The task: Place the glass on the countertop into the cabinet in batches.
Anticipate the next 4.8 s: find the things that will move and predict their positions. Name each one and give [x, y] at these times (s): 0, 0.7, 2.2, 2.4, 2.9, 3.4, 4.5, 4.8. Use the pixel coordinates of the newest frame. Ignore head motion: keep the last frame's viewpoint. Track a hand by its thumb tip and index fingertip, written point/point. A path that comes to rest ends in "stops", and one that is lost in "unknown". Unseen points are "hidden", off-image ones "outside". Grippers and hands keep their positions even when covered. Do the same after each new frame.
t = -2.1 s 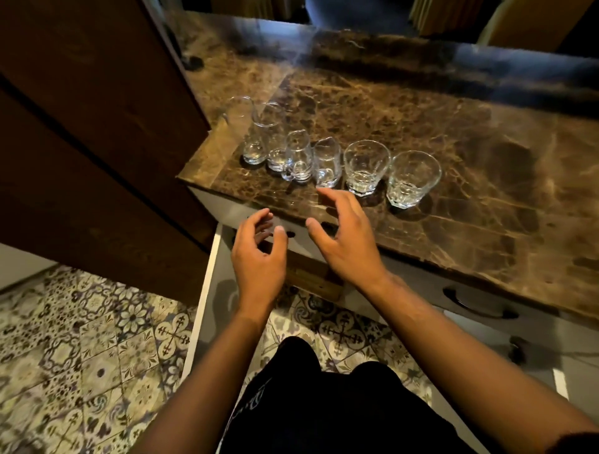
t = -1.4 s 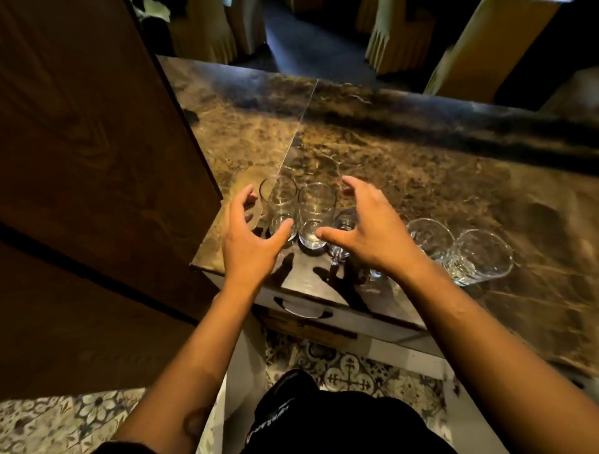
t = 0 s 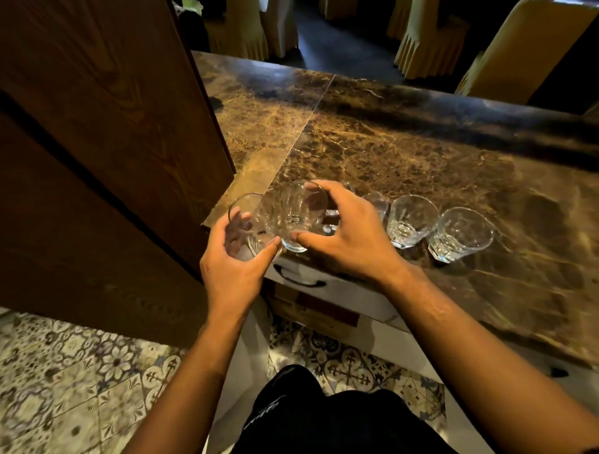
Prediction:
tall clear glass: [255, 225] [332, 347] [397, 357] [403, 348] [413, 338] [423, 337] [437, 340] [438, 340]
tall clear glass: [301, 215] [385, 364] [426, 369] [428, 361] [436, 351] [444, 347] [453, 346] [454, 347]
left hand: [279, 241]/[239, 208] [358, 380]/[329, 334] [402, 372]/[392, 352] [407, 362]/[396, 343] [418, 350]/[410, 334] [426, 347]/[420, 331] [438, 350]/[433, 333] [437, 351]/[433, 334]
right hand: [292, 235]/[305, 186] [376, 393]/[390, 341] [417, 374]/[434, 366] [419, 364]/[435, 360] [429, 351]/[447, 350] [437, 345]/[455, 348] [439, 350]/[447, 353] [441, 353]/[446, 356]

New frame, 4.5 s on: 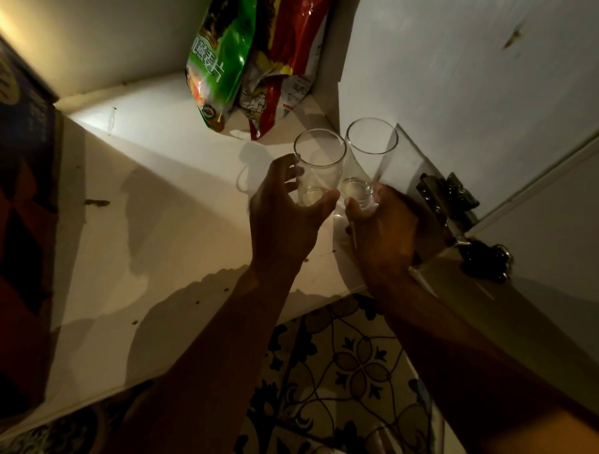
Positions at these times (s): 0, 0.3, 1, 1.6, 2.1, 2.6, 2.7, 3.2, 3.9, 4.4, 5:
left hand: [338, 188]/[296, 156] [338, 199]/[303, 167] [298, 314]/[282, 276] unknown
right hand: [343, 193]/[364, 192] [352, 199]/[367, 200] [327, 320]/[334, 290] unknown

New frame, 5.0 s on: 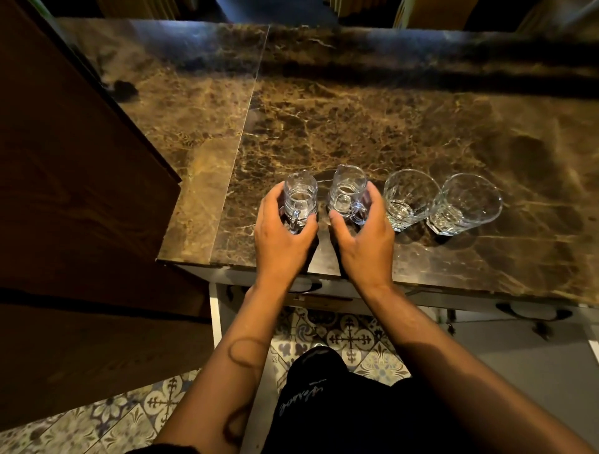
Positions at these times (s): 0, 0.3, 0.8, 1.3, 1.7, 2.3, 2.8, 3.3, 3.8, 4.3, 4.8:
small glass pitcher: [299, 198] [300, 198] [306, 233] [379, 346] [435, 406] [420, 366] [410, 350] [397, 319] [389, 298] [391, 294] [392, 290]
small glass pitcher: [347, 194] [345, 195] [351, 227] [425, 333] [481, 394] [458, 377] [440, 357] [422, 323] [412, 301] [408, 295] [408, 292]
left hand: [314, 216]/[287, 185] [315, 214]/[288, 189] [327, 252]/[294, 226] [406, 365]/[366, 336] [453, 424]/[428, 401] [432, 381]/[415, 360] [416, 360]/[407, 343] [403, 324]/[392, 313] [395, 302]/[386, 295] [397, 298]/[389, 289] [397, 295]/[388, 286]
right hand: [334, 212]/[366, 184] [333, 210]/[361, 186] [340, 248]/[371, 216] [423, 368]/[446, 325] [484, 426]/[502, 387] [446, 383]/[468, 372] [430, 363]/[445, 353] [415, 328]/[425, 321] [404, 305]/[417, 300] [401, 297]/[415, 293] [402, 296]/[415, 292]

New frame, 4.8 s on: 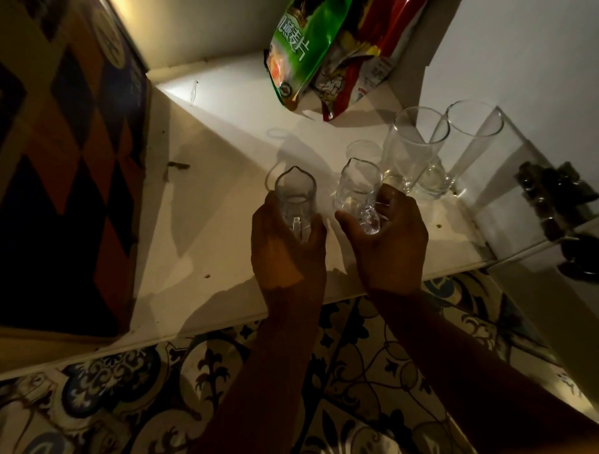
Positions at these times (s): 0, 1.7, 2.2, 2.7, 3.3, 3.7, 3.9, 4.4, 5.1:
small glass pitcher: [296, 199] [324, 187] stops
small glass pitcher: [358, 194] [366, 180] stops

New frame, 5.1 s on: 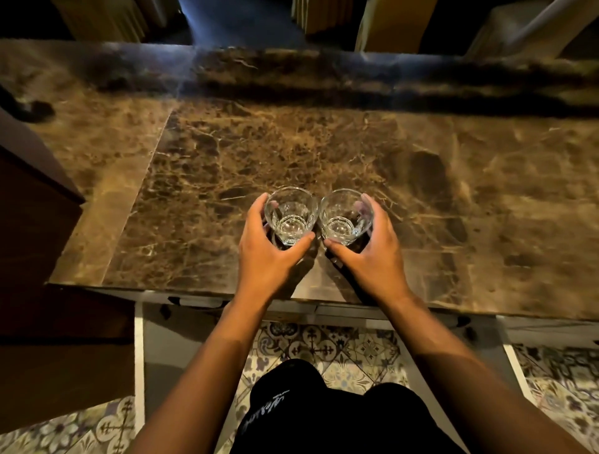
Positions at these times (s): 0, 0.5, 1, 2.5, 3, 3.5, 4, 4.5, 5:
faceted glass tumbler: [291, 215] [291, 221] [311, 276] [325, 367] [327, 348] [324, 322] [318, 301] [318, 298] [319, 295]
faceted glass tumbler: [344, 216] [350, 222] [380, 280] [374, 373] [366, 354] [357, 327] [345, 305] [342, 301] [342, 296]
left hand: [310, 234]/[267, 194] [315, 243]/[275, 206] [355, 320]/[304, 275] [347, 387]/[321, 362] [343, 363]/[322, 347] [336, 335]/[319, 322] [331, 313]/[314, 303] [330, 309]/[314, 300] [330, 306]/[315, 296]
right hand: [326, 241]/[363, 196] [329, 251]/[366, 209] [371, 327]/[409, 271] [361, 393]/[382, 365] [354, 369]/[369, 351] [346, 339]/[360, 324] [338, 318]/[351, 305] [335, 312]/[348, 299] [335, 307]/[348, 297]

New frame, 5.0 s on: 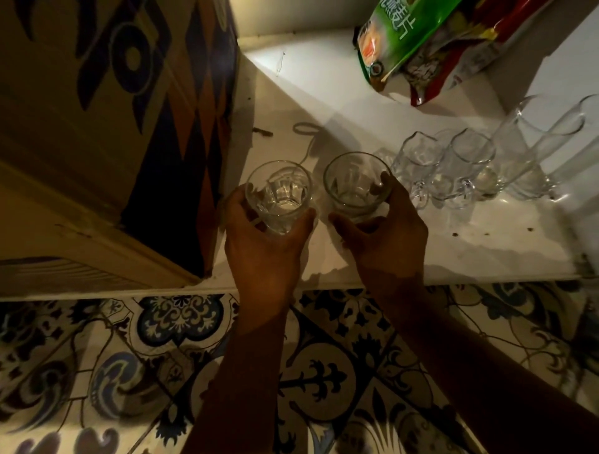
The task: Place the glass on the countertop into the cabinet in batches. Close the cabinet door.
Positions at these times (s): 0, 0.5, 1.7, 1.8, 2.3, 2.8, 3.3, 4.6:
faceted glass tumbler: [279, 195] [283, 191] [299, 177] stops
faceted glass tumbler: [357, 185] [357, 181] [364, 169] stops
left hand: [313, 206]/[252, 179] [303, 220]/[268, 197] [317, 206]/[281, 184] [320, 207]/[280, 183] [315, 278]/[289, 253] outside/[336, 411] unknown
right hand: [333, 212]/[378, 171] [343, 210]/[365, 193] [355, 199]/[373, 193] [355, 204]/[372, 197] [376, 284]/[393, 255] outside/[463, 434] unknown

